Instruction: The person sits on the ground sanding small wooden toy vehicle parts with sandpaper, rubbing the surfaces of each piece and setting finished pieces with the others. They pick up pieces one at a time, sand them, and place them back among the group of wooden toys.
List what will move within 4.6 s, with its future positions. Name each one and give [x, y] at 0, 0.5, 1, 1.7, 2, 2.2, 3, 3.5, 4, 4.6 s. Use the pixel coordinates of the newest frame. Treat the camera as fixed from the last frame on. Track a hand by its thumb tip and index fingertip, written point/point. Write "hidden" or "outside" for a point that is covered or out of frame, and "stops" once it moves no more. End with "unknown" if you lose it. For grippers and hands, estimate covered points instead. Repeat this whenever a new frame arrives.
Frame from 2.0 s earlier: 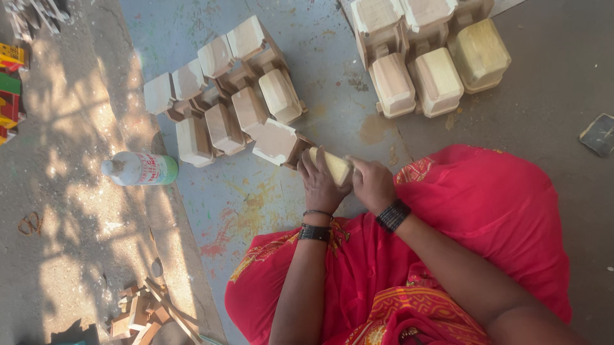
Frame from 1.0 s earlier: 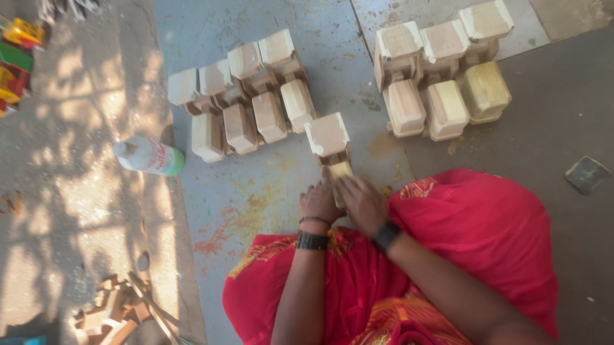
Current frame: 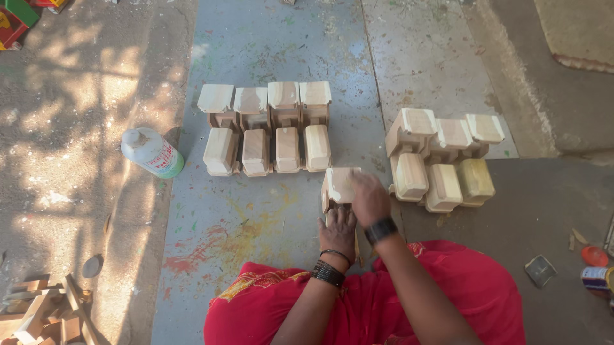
wooden toy truck with pale yellow hood: [341, 203] [344, 202] [343, 199] [343, 207] [351, 229] [346, 227] [334, 219] [342, 213] [323, 207] [317, 203]
left hand: [350, 238]/[351, 210] [354, 231]/[355, 208] [362, 234]/[355, 208] [335, 223]/[340, 205] [341, 220]/[336, 211] [376, 244]/[363, 231] [314, 182]/[320, 202] [309, 185]/[327, 199] [287, 194]/[309, 195] [279, 197]/[302, 196]
right hand: [359, 188]/[350, 173] [361, 187]/[354, 172] [339, 192]/[334, 176] [368, 175]/[365, 167] [406, 221]/[399, 212] [409, 215]/[404, 205] [365, 239]/[351, 219] [385, 240]/[375, 217] [356, 247]/[351, 226] [343, 247]/[339, 230]

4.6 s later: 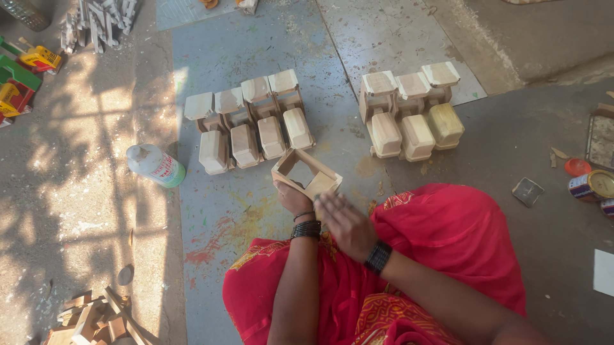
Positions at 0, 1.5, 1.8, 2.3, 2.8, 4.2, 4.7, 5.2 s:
wooden toy truck with pale yellow hood: [307, 177] [332, 171] [326, 171] [327, 169] [329, 170] [339, 182] [330, 176] [337, 173]
left hand: [272, 179]/[293, 174] [311, 172]/[327, 169] [311, 172]/[321, 164] [310, 170]/[324, 164] [301, 163]/[322, 169] [317, 161]/[334, 169] [302, 161]/[325, 172] [321, 161]/[330, 163]
right hand: [333, 206]/[325, 190] [318, 176]/[315, 160] [321, 174]/[319, 152] [316, 177]/[310, 159] [333, 198]/[319, 179] [336, 168]/[317, 151] [330, 201]/[315, 182] [334, 192]/[318, 173]

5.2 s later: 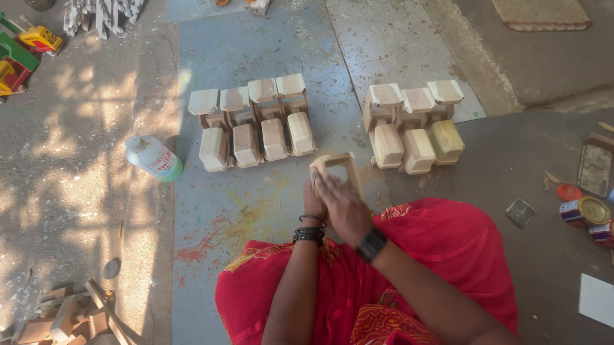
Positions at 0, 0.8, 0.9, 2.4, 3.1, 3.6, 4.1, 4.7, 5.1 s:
wooden toy truck with pale yellow hood: [337, 181] [334, 185] [337, 190] [315, 185] [316, 188] [332, 187] [321, 181] [336, 180] [323, 185]
dark square of sandpaper: hidden hidden [349, 177] [330, 208] [361, 202] [381, 198] [336, 156] [364, 183] hidden
left hand: [323, 167]/[331, 170] [309, 164]/[328, 176] [310, 167]/[328, 181] [282, 184]/[302, 180] [283, 182]/[305, 181] [334, 182]/[327, 180] [335, 192]/[327, 187] [354, 207]/[350, 186] [337, 208]/[332, 191]
right hand: [333, 200]/[320, 180] [369, 204]/[354, 184] [362, 204]/[351, 186] [352, 219]/[339, 199] [348, 214]/[338, 195] [383, 198]/[381, 185] [332, 186]/[329, 162] [370, 200]/[363, 185] [339, 212]/[330, 197]

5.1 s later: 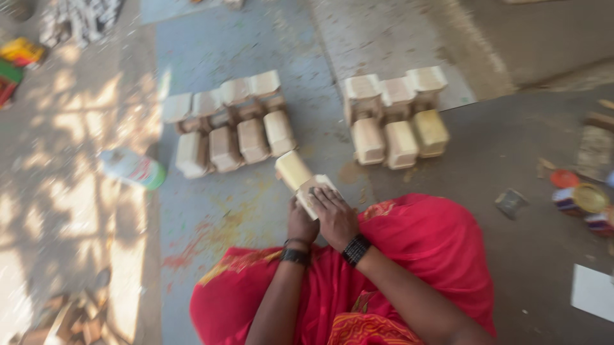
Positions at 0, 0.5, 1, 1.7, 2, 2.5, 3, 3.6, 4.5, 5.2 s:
wooden toy truck with pale yellow hood: [305, 184] [306, 179] [315, 182] [296, 184] [298, 183] [284, 203] [286, 209] [282, 210] [287, 209] [295, 206]
dark square of sandpaper: hidden hidden hidden [361, 198] [343, 193] [329, 190] [330, 195] stops
left hand: [320, 207]/[315, 190] [319, 198]/[312, 182] [329, 202]/[325, 183] [276, 198]/[268, 175] [307, 198]/[278, 166] [319, 207]/[302, 179] [318, 214]/[310, 192] [311, 216]/[307, 193] [316, 216]/[310, 194] [329, 213]/[318, 191]
right hand: [320, 213]/[310, 198] [310, 196]/[299, 180] [313, 201]/[305, 181] [356, 187]/[351, 177] [342, 185]/[339, 173] [326, 187]/[322, 175] [330, 196]/[330, 189] [329, 196]/[328, 189] [331, 199]/[330, 190] [339, 201]/[333, 190]

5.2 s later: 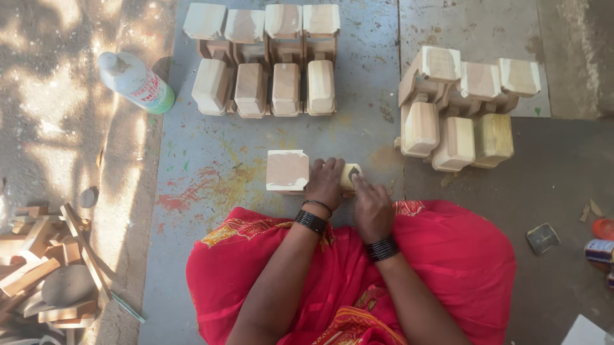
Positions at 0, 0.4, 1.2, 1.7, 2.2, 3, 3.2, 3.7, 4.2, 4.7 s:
wooden toy truck with pale yellow hood: [313, 174] [320, 171] [322, 172] [320, 174] [319, 171] [323, 173] [322, 173] [320, 177] [359, 133] [370, 97]
dark square of sandpaper: [354, 175] [362, 173] [364, 177] [367, 162] [364, 168] [367, 167] [378, 173] [377, 173] [492, 169] [429, 165]
left hand: [347, 192]/[342, 166] [359, 180]/[350, 161] [359, 174]/[356, 159] [359, 182]/[355, 164] [355, 185]/[354, 165] [359, 190]/[357, 166] [364, 191]/[359, 167] [358, 195]/[358, 169] [366, 162]/[378, 156] [378, 144]/[372, 108]
right hand: [364, 185]/[361, 171] [368, 184]/[362, 164] [371, 186]/[365, 169] [371, 185]/[367, 168] [372, 183]/[365, 167] [375, 181]/[373, 167] [379, 175]/[382, 174] [377, 177]/[380, 177] [496, 174]/[501, 165] [433, 171]/[434, 165]

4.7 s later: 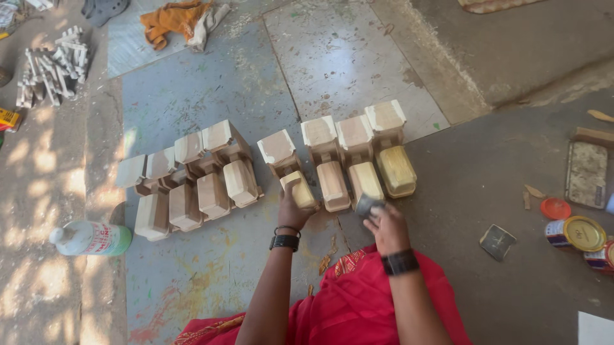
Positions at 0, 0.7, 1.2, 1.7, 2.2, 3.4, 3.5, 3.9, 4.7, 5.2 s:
dark square of sandpaper: [369, 207] [359, 211] [356, 216] [356, 214] [357, 215] [389, 197] [385, 199] [400, 189] [371, 186] [318, 220]
unpainted wooden toy truck: [234, 163] [234, 163] [234, 163] [234, 163] [234, 163] [234, 163] [234, 163] [234, 163] [259, 219] [263, 237]
unpainted wooden toy truck: [361, 161] [361, 161] [358, 162] [355, 158] [358, 156] [352, 151] stops
left hand: [318, 206]/[298, 178] [354, 161]/[340, 126] [354, 159]/[347, 122] [349, 154]/[340, 117] [354, 151]/[347, 113] [343, 207]/[345, 193] [341, 199]/[339, 184] [284, 191]/[251, 179] [291, 247]/[276, 235] [320, 278]/[319, 275]
right hand: [375, 211]/[374, 205] [368, 213]/[370, 207] [365, 217]/[364, 211] [365, 217]/[364, 209] [368, 216]/[367, 205] [402, 202]/[404, 190] [394, 199]/[403, 181] [405, 191]/[411, 185] [375, 186]/[376, 176] [315, 217]/[317, 208]

